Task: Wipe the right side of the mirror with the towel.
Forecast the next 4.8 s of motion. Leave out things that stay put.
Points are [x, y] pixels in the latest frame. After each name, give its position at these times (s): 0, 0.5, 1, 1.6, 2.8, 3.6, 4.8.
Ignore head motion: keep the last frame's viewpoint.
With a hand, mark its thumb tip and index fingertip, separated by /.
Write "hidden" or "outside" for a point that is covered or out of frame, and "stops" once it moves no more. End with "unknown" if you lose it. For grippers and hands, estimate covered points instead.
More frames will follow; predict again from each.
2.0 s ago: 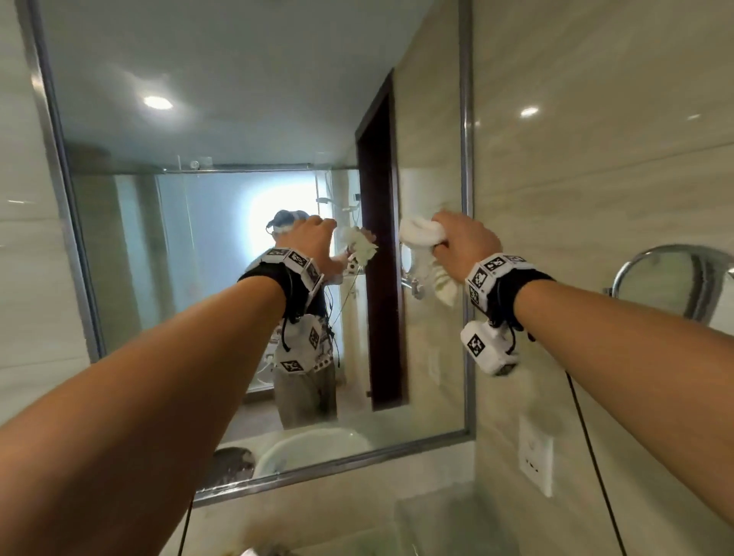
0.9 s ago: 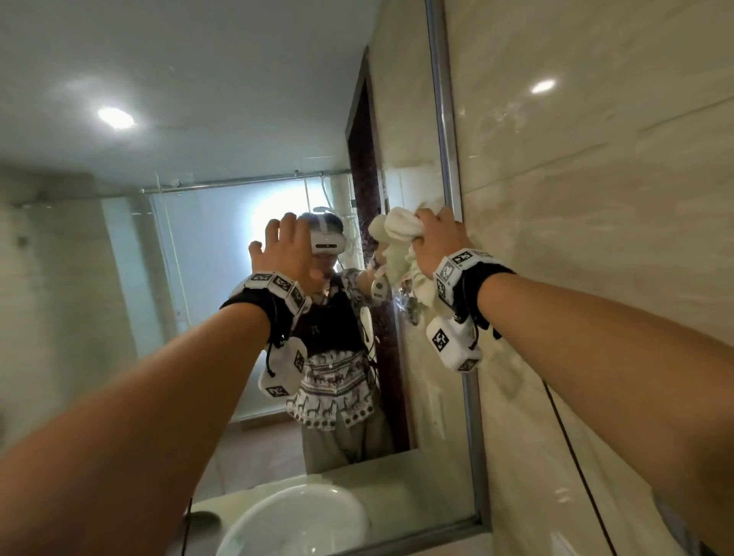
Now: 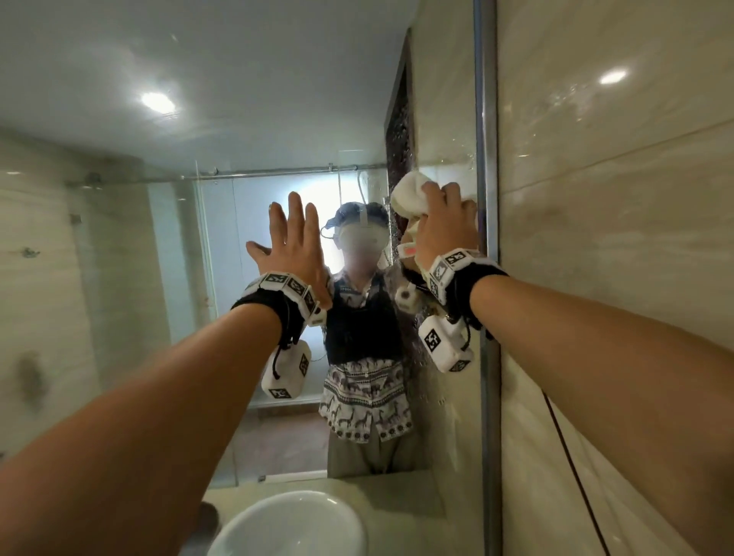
small white towel: [415, 199] [405, 211] [354, 277] [341, 204] [398, 111] [426, 145] [424, 247]
left hand: [342, 303]/[307, 208] [335, 305]/[306, 209] [334, 304]/[305, 209] [336, 303]/[304, 208] [334, 256]/[316, 166] [330, 253]/[315, 165] [348, 300]/[312, 210]
right hand: [429, 221]/[427, 191] [420, 232]/[413, 200] [369, 298]/[357, 265] [342, 216]/[343, 187] [401, 118]/[406, 97] [436, 166]/[426, 129] [440, 256]/[431, 231]

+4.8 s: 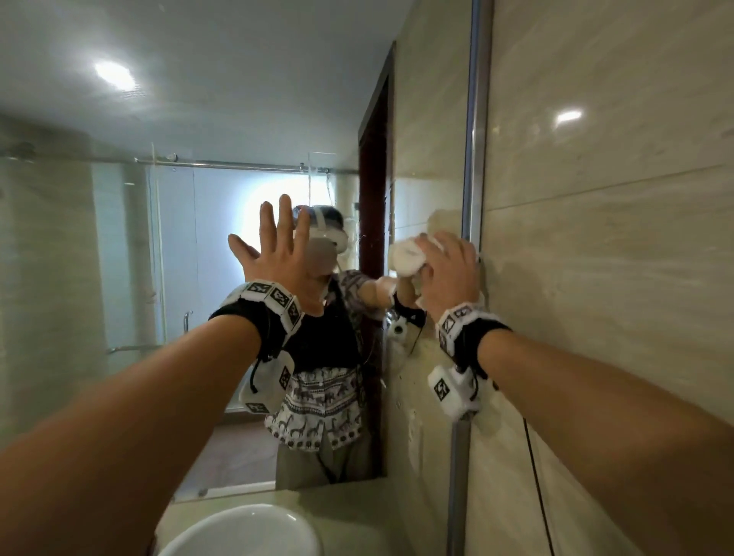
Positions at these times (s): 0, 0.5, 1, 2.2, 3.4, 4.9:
small white towel: [411, 257] [354, 255] [347, 222] [418, 226] [379, 363] [412, 371]
left hand: [330, 305]/[300, 210] [329, 308]/[298, 209] [314, 337]/[287, 233] [329, 363]/[303, 264] [329, 375]/[306, 296] [315, 392]/[314, 331]
right hand: [425, 266]/[417, 241] [367, 259]/[352, 242] [365, 227]/[352, 206] [428, 238]/[415, 208] [389, 371]/[375, 351] [428, 378]/[419, 352]

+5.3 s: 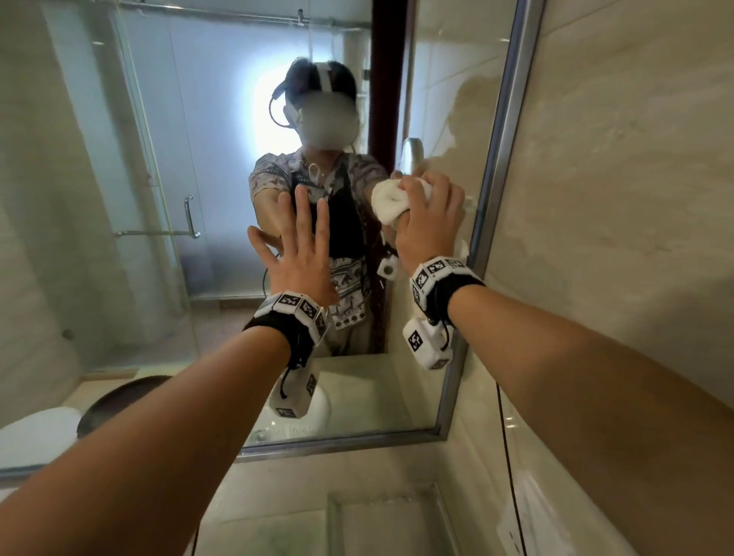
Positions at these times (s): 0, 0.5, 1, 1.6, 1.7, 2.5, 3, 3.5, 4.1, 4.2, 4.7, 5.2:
small white towel: [395, 202] [395, 271] [380, 321] [386, 239] [377, 242] [412, 263] [407, 375] [412, 322] [406, 430] [408, 419] [421, 392] [340, 420]
left hand: [331, 291]/[317, 205] [342, 301]/[314, 203] [343, 319]/[317, 234] [330, 321]/[313, 249] [330, 330]/[313, 255] [339, 340]/[331, 272] [341, 347]/[328, 278] [334, 362]/[338, 296] [352, 382]/[336, 317] [352, 383]/[337, 317] [314, 404]/[297, 337] [306, 404]/[289, 340]
right hand: [407, 214]/[402, 186] [411, 280]/[400, 257] [388, 324]/[381, 306] [404, 247]/[395, 225] [390, 253]/[383, 232] [432, 272]/[421, 248] [417, 391]/[407, 358] [426, 337]/[423, 310] [403, 447]/[403, 417] [413, 431]/[413, 403] [422, 407]/[436, 384] [342, 428]/[355, 417]

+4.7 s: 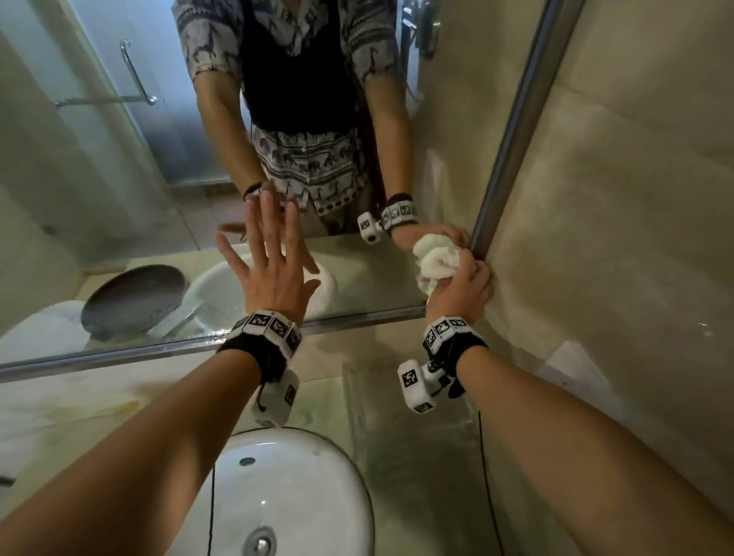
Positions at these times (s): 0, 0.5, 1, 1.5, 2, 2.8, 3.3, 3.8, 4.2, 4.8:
small white towel: [442, 264] [351, 299] [426, 271] [331, 284] [357, 288] [264, 313] [215, 281] [239, 328] [181, 300] [153, 261]
left hand: [319, 283]/[287, 205] [311, 285]/[278, 210] [261, 291]/[213, 222] [213, 275]/[104, 225] [215, 276]/[110, 225] [177, 299]/[107, 231] [147, 283]/[44, 238] [152, 285]/[51, 238] [152, 287]/[49, 239] [82, 298]/outside
right hand: [442, 280]/[459, 254] [353, 306]/[366, 294] [425, 280]/[444, 275] [331, 293]/[343, 286] [358, 297]/[365, 284] [263, 309]/[277, 309] [223, 285]/[223, 268] [250, 340]/[236, 325] [195, 304]/[182, 292] [168, 276]/[163, 253]

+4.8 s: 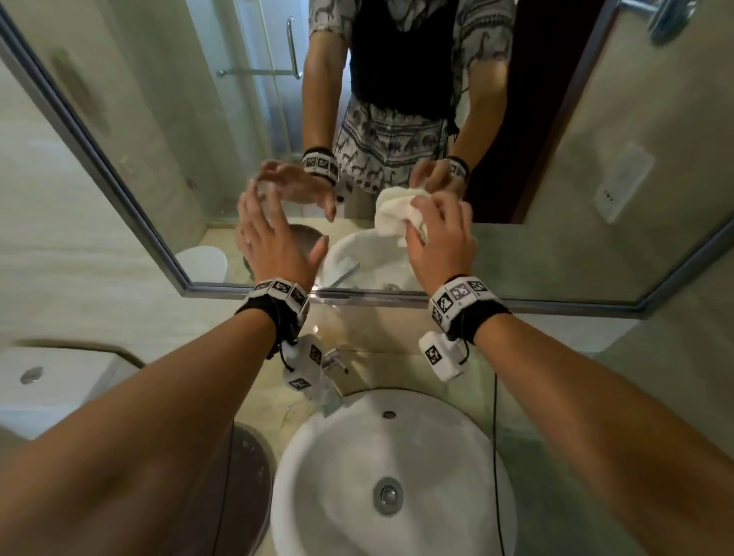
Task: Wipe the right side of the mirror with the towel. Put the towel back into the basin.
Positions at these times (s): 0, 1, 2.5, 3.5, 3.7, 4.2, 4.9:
small white towel: [403, 214] [332, 224] [319, 275] [427, 279] [448, 278] [524, 296] [357, 348]
left hand: [328, 238]/[270, 188] [260, 213]/[187, 188] [243, 243]/[176, 191] [264, 250]/[192, 215] [321, 243]/[240, 232] [356, 237]/[278, 234] [352, 327]/[352, 330]
right hand: [411, 230]/[413, 209] [343, 232]/[342, 217] [324, 279]/[325, 273] [426, 292]/[414, 293] [446, 293]/[435, 294] [539, 313]/[521, 296] [366, 316]/[365, 306]

